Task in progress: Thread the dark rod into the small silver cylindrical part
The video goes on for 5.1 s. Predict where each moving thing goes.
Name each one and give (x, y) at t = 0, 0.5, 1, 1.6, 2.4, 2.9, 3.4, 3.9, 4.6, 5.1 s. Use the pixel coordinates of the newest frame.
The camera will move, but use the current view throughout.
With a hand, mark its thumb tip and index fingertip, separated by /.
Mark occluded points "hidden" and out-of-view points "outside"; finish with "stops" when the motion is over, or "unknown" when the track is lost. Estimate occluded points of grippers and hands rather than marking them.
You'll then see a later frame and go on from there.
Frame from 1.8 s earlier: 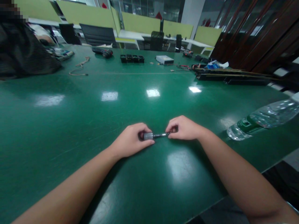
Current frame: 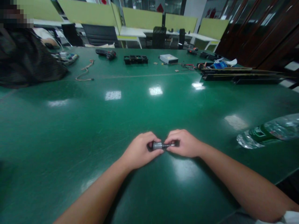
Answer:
right hand: (169, 149)/(164, 147) (169, 151)/(166, 147) (179, 145)/(177, 143) (166, 150)/(164, 146) (168, 150)/(164, 147) (168, 149)/(164, 147) (171, 149)/(167, 147) (174, 149)/(172, 147) (174, 148)/(173, 145) (167, 146)/(163, 143)

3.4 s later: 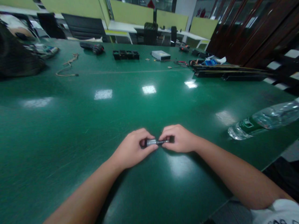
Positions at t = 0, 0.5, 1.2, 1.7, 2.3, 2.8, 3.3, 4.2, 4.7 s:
thin dark rod: (162, 142) (163, 141) (165, 141) (161, 139) (161, 137) (161, 135) (163, 135) (163, 133) (160, 136)
left hand: (157, 146)/(155, 143) (157, 146)/(154, 143) (157, 145)/(155, 142) (158, 147)/(155, 139) (157, 143)/(153, 138) (157, 141)/(152, 137) (156, 141)/(151, 138) (155, 141)/(150, 135) (156, 143)/(153, 136)
right hand: (164, 146)/(160, 144) (168, 145)/(166, 143) (168, 144)/(167, 141) (161, 143)/(157, 140) (161, 142)/(157, 139) (161, 139)/(157, 136) (163, 139)/(162, 136) (167, 135)/(165, 132) (161, 141)/(156, 137)

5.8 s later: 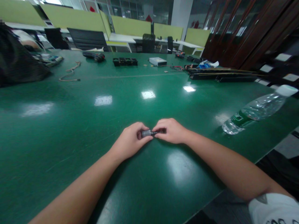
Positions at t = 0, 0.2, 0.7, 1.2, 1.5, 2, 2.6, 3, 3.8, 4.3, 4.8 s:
right hand: (156, 136)/(152, 134) (157, 136)/(153, 133) (159, 135)/(155, 134) (159, 136)/(157, 134) (161, 136)/(160, 134) (166, 133)/(164, 130) (157, 137)/(152, 133) stops

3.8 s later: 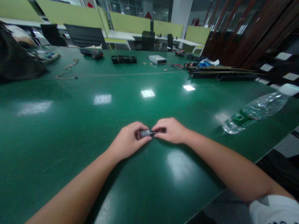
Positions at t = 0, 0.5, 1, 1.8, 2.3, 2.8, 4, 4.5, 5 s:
right hand: (156, 136)/(152, 133) (155, 136)/(151, 133) (156, 136)/(152, 134) (159, 135)/(156, 134) (169, 132)/(165, 131) (160, 135)/(158, 133) (156, 137)/(152, 135) stops

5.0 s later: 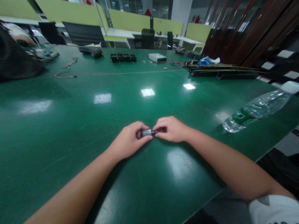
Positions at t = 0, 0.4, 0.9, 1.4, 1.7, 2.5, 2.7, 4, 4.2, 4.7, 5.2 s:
right hand: (157, 135)/(153, 133) (159, 135)/(155, 133) (163, 133)/(161, 131) (166, 132)/(164, 129) (156, 135)/(154, 132) (157, 134)/(153, 132) (157, 135)/(153, 133) (161, 135)/(158, 133) (161, 135)/(160, 133) (166, 132)/(164, 130) (156, 136)/(153, 133)

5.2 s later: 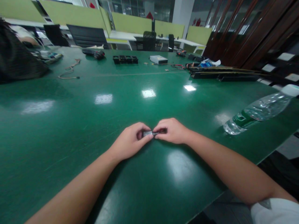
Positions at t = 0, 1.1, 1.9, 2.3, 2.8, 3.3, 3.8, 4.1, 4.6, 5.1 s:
right hand: (156, 137)/(153, 134) (158, 138)/(155, 136) (165, 136)/(162, 134) (168, 134)/(165, 131) (157, 138)/(155, 133) (156, 136)/(153, 133) (156, 136)/(152, 134) (155, 137)/(152, 134) (157, 136)/(154, 134) (160, 137)/(157, 134)

